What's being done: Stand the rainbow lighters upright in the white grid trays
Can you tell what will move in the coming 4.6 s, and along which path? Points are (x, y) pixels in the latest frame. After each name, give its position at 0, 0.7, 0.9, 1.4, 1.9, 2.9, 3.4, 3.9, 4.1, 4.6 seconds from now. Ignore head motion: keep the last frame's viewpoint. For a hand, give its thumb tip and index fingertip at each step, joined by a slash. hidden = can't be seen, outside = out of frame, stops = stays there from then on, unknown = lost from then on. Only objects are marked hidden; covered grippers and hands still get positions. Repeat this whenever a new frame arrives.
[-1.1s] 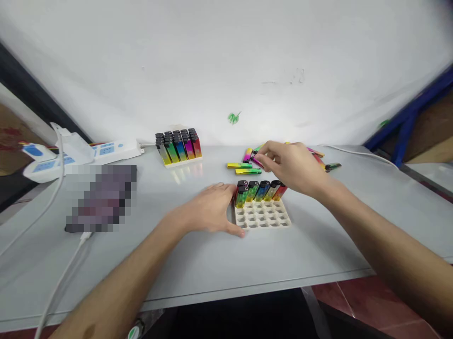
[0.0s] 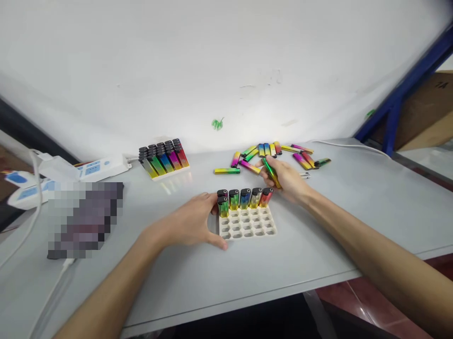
green-yellow lighter: (271, 172) (270, 172) (271, 172) (272, 167) (251, 193) (236, 201) stops
green-yellow lighter: (322, 163) (322, 163) (322, 163) (322, 163) (322, 163) hidden (284, 154) (282, 166) (276, 170) (279, 171)
right hand: (265, 155)/(264, 167) (266, 157)/(272, 177) (266, 155)/(272, 178) (273, 149)/(264, 170) (257, 193)/(261, 181) unknown

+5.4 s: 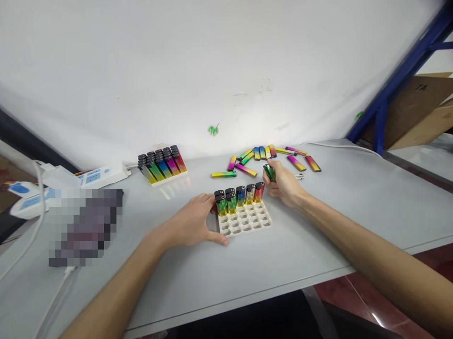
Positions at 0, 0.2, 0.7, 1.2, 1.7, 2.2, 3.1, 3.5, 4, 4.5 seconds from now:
white grid tray, partly filled: (243, 218) (243, 218) (244, 218) (244, 218) (244, 219) (239, 221) (235, 214) stops
green-yellow lighter: (270, 173) (270, 169) (253, 190) (244, 199) (233, 196) stops
green-yellow lighter: (224, 174) (224, 174) (224, 174) (224, 174) (224, 174) (227, 173) (268, 170) (268, 170) (266, 169) (259, 181)
left hand: (231, 241)/(222, 215) (232, 243)/(222, 214) (231, 244)/(223, 214) (229, 241)/(221, 214) (231, 245)/(222, 213) (224, 247)/(216, 215) (221, 236)/(213, 210) stops
right hand: (266, 161)/(271, 179) (266, 155)/(265, 171) (257, 188)/(262, 177) (244, 204)/(248, 193) (260, 171)/(260, 177) (237, 178)/(238, 172) (265, 154)/(268, 175) (263, 154)/(267, 177) (264, 152)/(260, 170) (262, 172)/(264, 170)

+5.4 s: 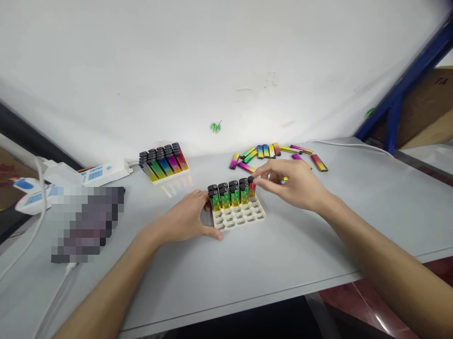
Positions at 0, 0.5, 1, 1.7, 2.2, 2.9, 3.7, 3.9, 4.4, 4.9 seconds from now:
white grid tray, partly filled: (239, 213) (237, 214) (237, 213) (237, 214) (237, 214) (237, 214) (239, 213) (238, 213) (237, 214) (231, 207)
green-yellow lighter: (250, 156) (250, 156) (250, 161) (262, 169) (276, 171) (273, 173) (256, 188) (256, 189) (246, 184) (246, 184)
right hand: (256, 180)/(256, 180) (256, 161)/(249, 161) (257, 164)/(248, 165) (260, 164)/(260, 173) (269, 159)/(277, 180) (269, 159)/(273, 179) (253, 189)/(262, 180) (254, 191)/(265, 182) (265, 168)/(268, 182) (280, 178)/(284, 177)

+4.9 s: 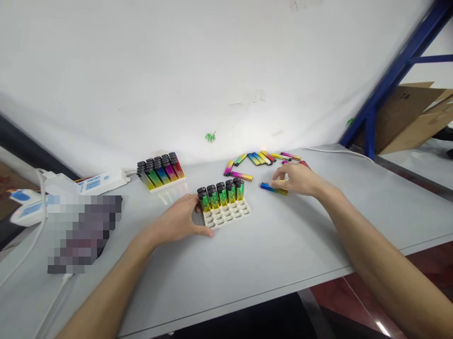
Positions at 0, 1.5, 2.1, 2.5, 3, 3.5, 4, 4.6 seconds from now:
white grid tray, partly filled: (226, 213) (225, 211) (226, 211) (228, 212) (237, 213) (240, 215) (241, 214) (235, 216)
blue-yellow lighter: (274, 188) (260, 183) (261, 184) (257, 184) (234, 207) (226, 211) (216, 210) (216, 210)
blue-yellow lighter: (253, 159) (253, 159) (253, 159) (253, 159) (253, 159) (253, 159) (253, 159) (259, 167)
left hand: (216, 233)/(205, 211) (217, 232)/(208, 207) (217, 232)/(209, 206) (219, 234)/(210, 206) (235, 238)/(221, 214) (237, 238)/(223, 217) (236, 237)/(224, 211) (225, 236)/(213, 217)
right hand: (272, 183)/(275, 183) (256, 167)/(257, 189) (256, 171)/(262, 191) (257, 169)/(252, 189) (232, 214)/(234, 204) (227, 216)/(233, 216) (255, 176)/(261, 192) (260, 171)/(263, 171)

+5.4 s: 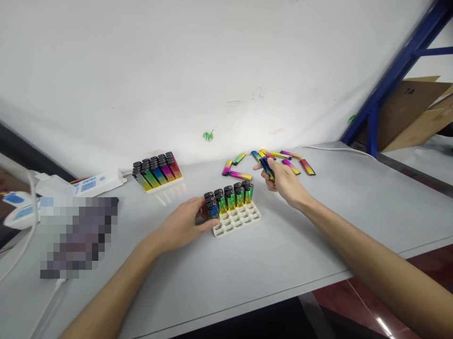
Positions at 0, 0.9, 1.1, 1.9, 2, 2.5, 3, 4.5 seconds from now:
blue-yellow lighter: (267, 169) (268, 178) (268, 177) (263, 178) (261, 185) (228, 209) (223, 206) (217, 210)
blue-yellow lighter: (256, 156) (256, 156) (256, 156) (256, 156) (256, 156) (256, 156) (256, 156) (262, 168)
left hand: (218, 220)/(205, 218) (218, 220)/(205, 219) (218, 220)/(205, 219) (218, 220)/(206, 219) (219, 221)/(208, 218) (228, 220)/(217, 205) (230, 216)/(220, 200) (223, 218)/(216, 204)
right hand: (265, 159)/(261, 170) (264, 163)/(269, 185) (265, 160)/(269, 185) (261, 170)/(265, 176) (260, 176)/(263, 180) (231, 215)/(230, 207) (233, 207)/(229, 198) (261, 174)/(262, 166)

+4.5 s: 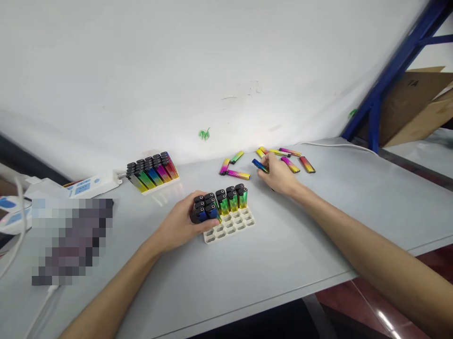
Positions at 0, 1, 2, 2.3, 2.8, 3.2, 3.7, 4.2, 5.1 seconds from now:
blue-yellow lighter: (260, 167) (251, 174) (253, 182) (253, 181) (253, 188) (230, 208) (229, 207) (225, 209) (220, 208)
right hand: (260, 172)/(261, 164) (243, 170)/(246, 180) (246, 172)/(259, 191) (249, 171)/(256, 191) (242, 178)/(259, 186) (224, 220)/(228, 206) (223, 215)/(234, 208) (222, 215)/(242, 217) (265, 159)/(269, 176)

